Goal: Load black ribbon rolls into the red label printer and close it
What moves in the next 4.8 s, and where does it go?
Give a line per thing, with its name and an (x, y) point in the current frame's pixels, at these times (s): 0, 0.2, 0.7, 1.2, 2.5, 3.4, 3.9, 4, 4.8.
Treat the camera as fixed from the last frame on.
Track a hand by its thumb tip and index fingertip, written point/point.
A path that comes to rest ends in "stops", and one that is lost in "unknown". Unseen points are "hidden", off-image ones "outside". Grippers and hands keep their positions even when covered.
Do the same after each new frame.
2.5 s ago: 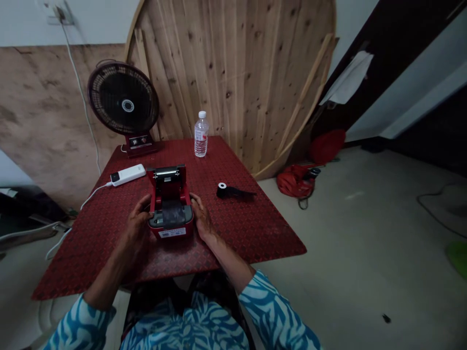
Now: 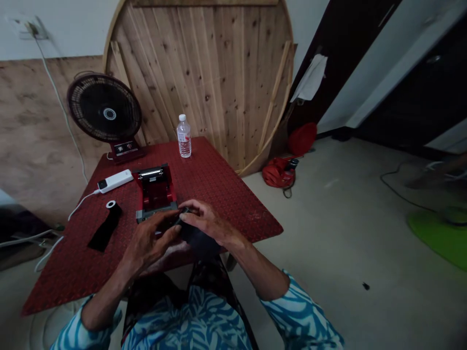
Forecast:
black ribbon roll with white core: (180, 218) (175, 219) (175, 223) (177, 237) (158, 201) stops
left hand: (179, 228)/(181, 212) (172, 222)/(173, 214) (169, 225)/(174, 216) (170, 237)/(173, 231) (158, 200)/(167, 194) (157, 205)/(160, 207) (156, 224)/(162, 221) (157, 227)/(163, 221) (136, 202)/(133, 194)
right hand: (181, 215)/(176, 209) (183, 217)/(177, 213) (187, 232)/(186, 239) (182, 243)/(182, 249) (207, 218)/(201, 217) (206, 219)/(201, 218) (200, 211)/(194, 208) (190, 196)/(185, 190) (174, 195)/(169, 190)

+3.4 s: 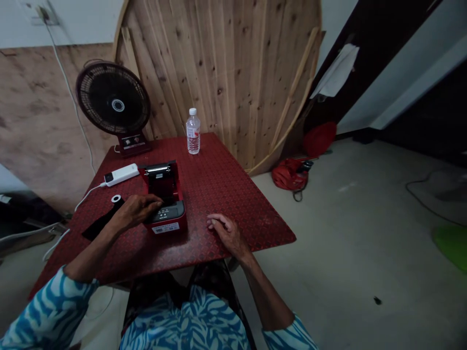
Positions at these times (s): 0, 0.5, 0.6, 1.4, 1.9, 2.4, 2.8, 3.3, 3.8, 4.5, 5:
black ribbon roll with white core: (164, 198) (163, 198) (163, 198) (163, 198) (163, 198) (163, 198) (163, 198) (164, 197) (162, 197) (184, 207) (217, 195)
left hand: (162, 204)/(165, 205) (161, 223)/(166, 220) (161, 227)/(167, 220) (141, 199)/(138, 189) (147, 204)/(144, 191) (147, 212)/(146, 193) (147, 212)/(144, 193) (162, 198)/(166, 195) (163, 199)/(166, 195) (178, 214)/(181, 202) (109, 201)/(108, 195)
right hand: (213, 221)/(207, 219) (207, 212)/(201, 208) (197, 196)/(192, 189) (180, 193)/(176, 188) (182, 195)/(178, 185) (187, 200)/(183, 193) (187, 200)/(182, 193) (186, 200)/(181, 193) (185, 201)/(181, 193) (186, 212)/(182, 198) (218, 196)/(217, 190)

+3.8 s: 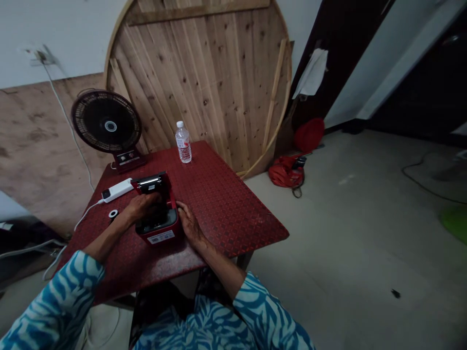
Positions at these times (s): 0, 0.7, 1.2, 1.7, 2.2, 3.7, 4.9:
black ribbon roll with white core: (114, 215) (114, 215) (114, 215) (112, 209) (158, 205) stops
black ribbon roll with white core: (155, 207) (173, 214) (209, 200) stops
left hand: (157, 209)/(160, 205) (168, 221)/(171, 210) (105, 217)/(105, 211) (115, 213)/(118, 204) (155, 208)/(161, 201) (155, 238)/(160, 229) (142, 213)/(140, 198)
right hand: (178, 209)/(174, 201) (176, 218)/(172, 206) (209, 201)/(209, 196) (208, 202)/(208, 193) (217, 195)/(215, 190) (163, 170)/(161, 169) (175, 202)/(173, 192)

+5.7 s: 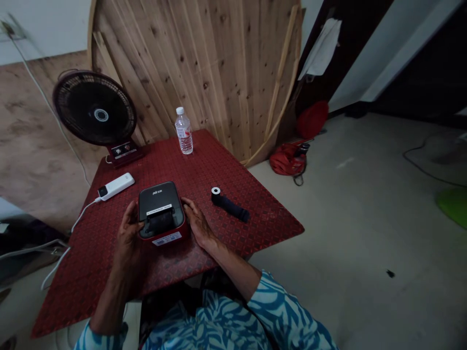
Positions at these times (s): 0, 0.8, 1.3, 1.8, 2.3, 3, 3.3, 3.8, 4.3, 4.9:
black ribbon roll with white core: (159, 204) (159, 204) (159, 201) (136, 202) (120, 224) (116, 223) stops
black ribbon roll with white core: (216, 195) (216, 195) (216, 195) (216, 195) (216, 195) (202, 208) (176, 229) (161, 201) stops
left hand: (145, 221)/(135, 201) (145, 209)/(144, 196) (167, 205)/(169, 205) (137, 207)/(135, 190) (127, 226)/(121, 216) (137, 236)/(137, 218) (171, 243)/(173, 218) (155, 207)/(162, 199) (152, 202)/(159, 195) (159, 207)/(165, 209)
right hand: (184, 205)/(179, 198) (184, 206)/(178, 198) (183, 206)/(178, 198) (184, 206)/(178, 198) (186, 206)/(179, 196) (212, 203)/(204, 195) (187, 232)/(177, 217) (207, 220)/(200, 217) stops

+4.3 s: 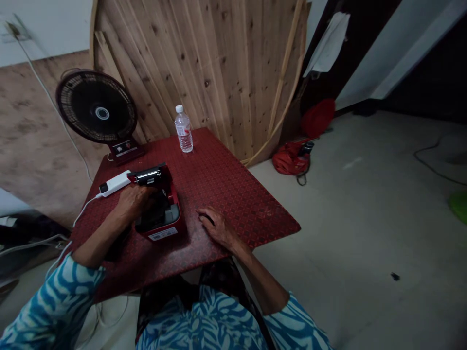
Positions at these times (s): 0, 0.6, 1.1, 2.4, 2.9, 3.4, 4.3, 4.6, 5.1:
black ribbon roll with white core: (156, 199) (158, 200) (158, 205) hidden hidden hidden (156, 202) (157, 202) (171, 209)
left hand: (150, 199)/(157, 192) (157, 203)/(163, 206) (151, 217)/(157, 215) (139, 204)/(136, 188) (137, 212)/(134, 196) (142, 218)/(140, 197) (157, 200)/(163, 202) (160, 205)/(166, 201) (168, 217)/(170, 204)
right hand: (202, 218)/(195, 214) (201, 218)/(194, 215) (201, 219)/(194, 216) (174, 198)/(167, 186) (182, 200)/(180, 191) (183, 207)/(179, 200) (182, 210)/(176, 201) (183, 210)/(177, 201) (177, 217)/(173, 196)

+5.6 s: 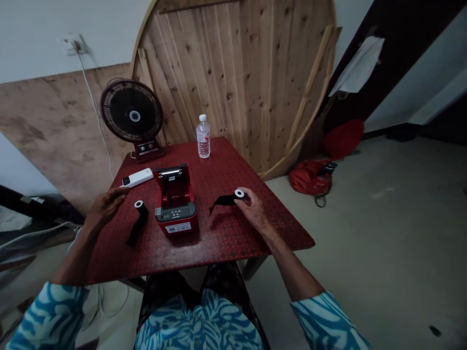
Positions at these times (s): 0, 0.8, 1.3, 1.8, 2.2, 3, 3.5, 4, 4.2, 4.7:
black ribbon roll with white core: (140, 207) (166, 193) (177, 196) (175, 197) (177, 198) hidden hidden hidden hidden (176, 198)
left hand: (134, 195)/(134, 191) (162, 200)/(165, 188) (177, 199)/(181, 199) (178, 196)/(181, 193) (172, 210)/(175, 209) (173, 229)/(178, 220) (163, 196)/(159, 185) (162, 206)/(162, 192) stops
right hand: (234, 199)/(235, 190) (246, 194)/(245, 188) (244, 197)/(241, 192) (244, 198)/(241, 192) (257, 193)/(256, 188) (191, 183)/(189, 185) (194, 192)/(188, 184) (196, 193)/(191, 186) (197, 196)/(192, 191) (198, 196)/(192, 191)

